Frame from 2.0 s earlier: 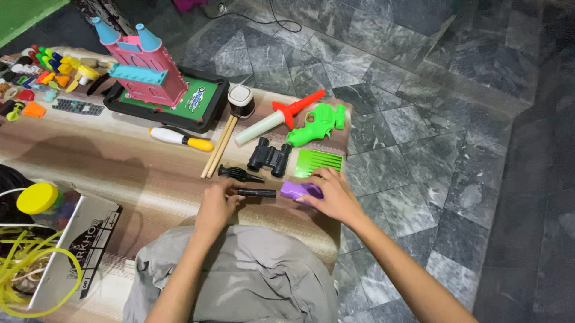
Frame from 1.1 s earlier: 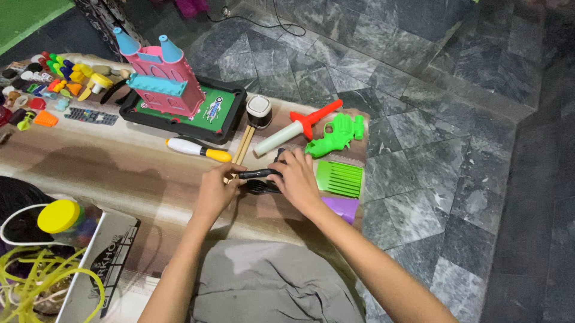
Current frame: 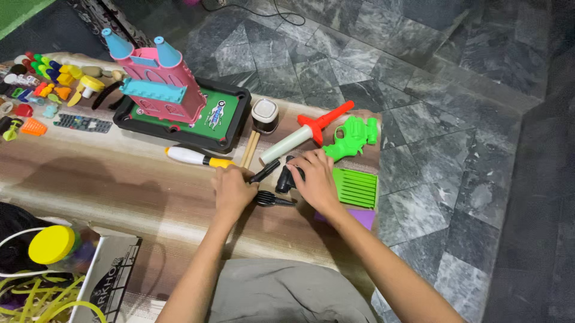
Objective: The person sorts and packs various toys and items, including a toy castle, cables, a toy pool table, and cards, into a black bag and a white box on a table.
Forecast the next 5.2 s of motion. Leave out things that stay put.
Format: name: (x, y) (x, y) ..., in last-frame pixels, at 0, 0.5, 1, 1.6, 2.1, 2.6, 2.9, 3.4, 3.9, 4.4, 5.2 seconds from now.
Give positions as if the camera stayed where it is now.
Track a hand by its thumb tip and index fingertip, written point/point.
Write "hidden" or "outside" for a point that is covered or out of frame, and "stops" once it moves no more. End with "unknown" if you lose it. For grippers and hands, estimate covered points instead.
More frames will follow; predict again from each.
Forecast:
gray backpack: (287, 294) (287, 294) (287, 294) outside outside outside outside outside outside outside outside
left hand: (256, 186)/(252, 177) (259, 184)/(254, 174) (243, 188)/(240, 176) (206, 311)/(195, 290) outside outside outside outside outside outside outside
right hand: (289, 168)/(291, 164) (289, 173)/(291, 168) (275, 183)/(277, 178) outside/(257, 276) outside outside outside outside outside outside outside/(267, 322)

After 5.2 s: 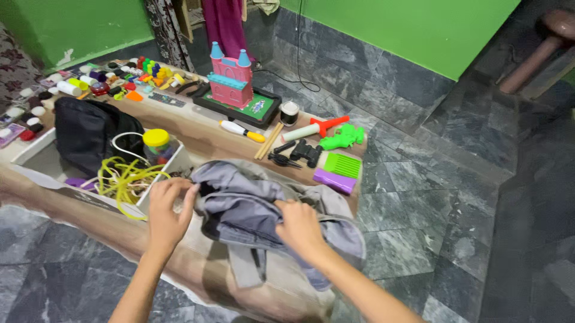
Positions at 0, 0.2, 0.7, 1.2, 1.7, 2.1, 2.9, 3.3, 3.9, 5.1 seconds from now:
gray backpack: (274, 214) (272, 207) (266, 197) (277, 200) (268, 209) (252, 227) (257, 233) (251, 230) (171, 134) (171, 134)
white cardboard box: (103, 175) (108, 174) (108, 170) (113, 173) (108, 175) (109, 177) (118, 180) (123, 182) (131, 185) (163, 202)
small black bag: (96, 135) (96, 135) (96, 135) (96, 135) (96, 135) (96, 135) (96, 135) (96, 135) (96, 135) (100, 124)
left hand: (196, 189)/(191, 186) (182, 196)/(163, 182) (174, 190)/(157, 178) (176, 190)/(169, 181) (170, 188)/(167, 178) (169, 191)/(166, 181) (171, 206)/(169, 194) (179, 207)/(177, 197) (166, 194)/(162, 194) (77, 152)/(75, 140)
right hand: (285, 222)/(276, 205) (285, 209)/(280, 191) (279, 193)/(287, 184) (291, 191)/(303, 183) (279, 223)/(273, 211) (222, 277)/(220, 237) (238, 249)/(228, 220) (234, 241)/(232, 222) (151, 152)/(151, 147) (120, 113)/(121, 100)

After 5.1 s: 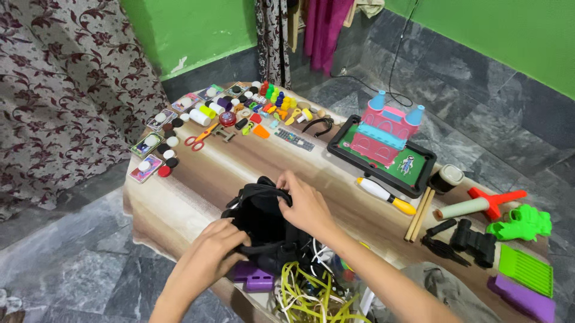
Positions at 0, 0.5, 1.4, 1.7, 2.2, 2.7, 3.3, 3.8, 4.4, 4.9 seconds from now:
small black bag: (268, 224) (266, 229) (269, 227) (267, 227) (244, 229) (253, 230) (244, 229) (250, 224) (249, 226) (253, 228)
tangle of yellow and white cables: (313, 294) (313, 294) (313, 294) (313, 294) (313, 294) (313, 294) (313, 294) (318, 307) (323, 316) outside
small purple plastic toy: (254, 279) (254, 279) (254, 279) (254, 279) (254, 279) (254, 279) (254, 279) (254, 279) (261, 287) (292, 302)
left hand: (240, 260)/(242, 246) (257, 267)/(264, 229) (234, 259)/(240, 255) (228, 247)/(235, 242) (200, 220)/(204, 221) (240, 225)/(231, 199) (233, 215)/(221, 205) (223, 207)/(220, 200) (220, 213)/(222, 204) (236, 226)/(228, 207)
right hand: (280, 199)/(282, 183) (279, 207)/(277, 201) (300, 207)/(292, 200) (295, 216)/(288, 203) (275, 228)/(275, 221) (280, 217)/(275, 206) (258, 219)/(260, 200) (267, 292)/(272, 282) (288, 299)/(278, 276) (318, 297)/(286, 290)

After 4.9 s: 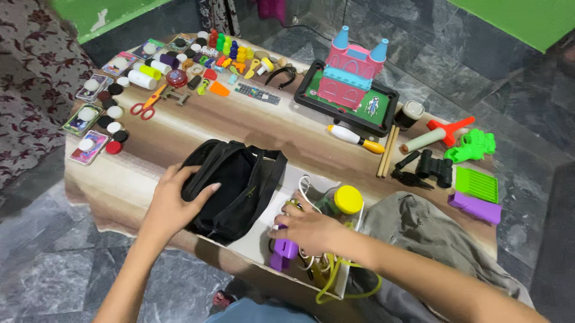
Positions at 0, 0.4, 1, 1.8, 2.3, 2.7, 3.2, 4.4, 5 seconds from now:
small black bag: (232, 188) (226, 192) (238, 167) stops
tangle of yellow and white cables: (325, 260) (303, 231) stops
small purple plastic toy: (283, 249) (273, 240) stops
card stack with pink and blue top card: (89, 147) (89, 147) (89, 147) (90, 159) (104, 160) (96, 157) (72, 132) (102, 133) (71, 112)
white round game disc: (86, 144) (86, 144) (86, 144) (85, 151) (88, 138) (138, 135) hidden hidden (138, 137)
white round game disc: (86, 114) (86, 114) (86, 114) (86, 114) (86, 114) (86, 114) (89, 118) (96, 140) (101, 145)
left hand: (215, 187)/(202, 169) (200, 178)/(191, 163) (73, 158)/(64, 148) (92, 166)/(74, 150) (99, 173)/(87, 161) (89, 167)/(85, 162) (70, 141)/(64, 140) (96, 142)/(83, 132) (69, 119)/(66, 121)
right hand: (306, 241)/(275, 241) (292, 191)/(265, 192) (126, 127)/(111, 123) (92, 153)/(78, 147) (87, 146)/(88, 135) (135, 141)/(135, 131) (85, 122)/(83, 110) (88, 146)/(86, 130) (84, 94)/(83, 86)

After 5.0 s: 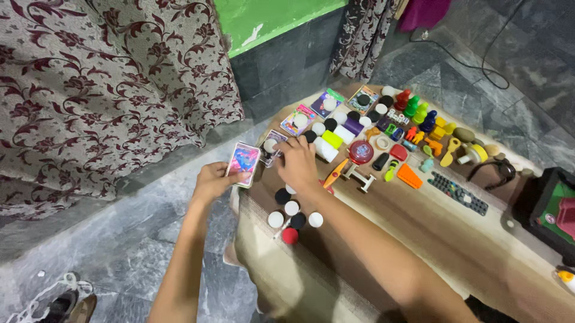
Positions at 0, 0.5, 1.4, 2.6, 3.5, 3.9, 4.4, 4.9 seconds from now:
card stack with pink and blue top card: (243, 163) (247, 141) (269, 147) (224, 180) (362, 265) outside outside outside
white round game disc: (270, 144) (277, 134) (306, 129) (271, 180) (276, 184) stops
left hand: (246, 177)/(236, 171) (250, 152)/(243, 149) (266, 160)/(257, 149) (229, 191)/(231, 186) (338, 267)/(357, 239) outside outside outside
right hand: (274, 161)/(274, 151) (274, 142)/(275, 127) (304, 133)/(311, 121) (264, 185)/(266, 172) outside/(377, 225) outside outside outside

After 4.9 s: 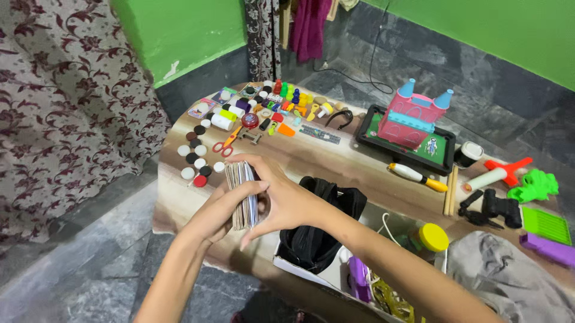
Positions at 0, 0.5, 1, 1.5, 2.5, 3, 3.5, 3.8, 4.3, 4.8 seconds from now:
small black bag: (316, 229) (316, 229) (316, 229) (315, 224) (324, 222) stops
card stack with pink and blue top card: (242, 195) (271, 200) (331, 204) (330, 213) (337, 215) (322, 231) (308, 247) (312, 241) stops
left hand: (259, 185)/(263, 182) (284, 207)/(288, 204) (325, 226)/(326, 175) (318, 217)/(303, 195) (314, 216)/(306, 217) (317, 222)/(310, 222) (310, 215)/(302, 215) (306, 213)/(298, 215) (306, 213)/(298, 213) (309, 217)/(300, 214)
right hand: (243, 245)/(231, 156) (292, 193)/(270, 168) (354, 204)/(333, 193) (340, 211)/(325, 206) (351, 211)/(335, 208) (328, 246)/(328, 245) (322, 248)/(313, 238) (322, 248)/(307, 230) (315, 245)/(310, 220) (328, 241)/(325, 228)

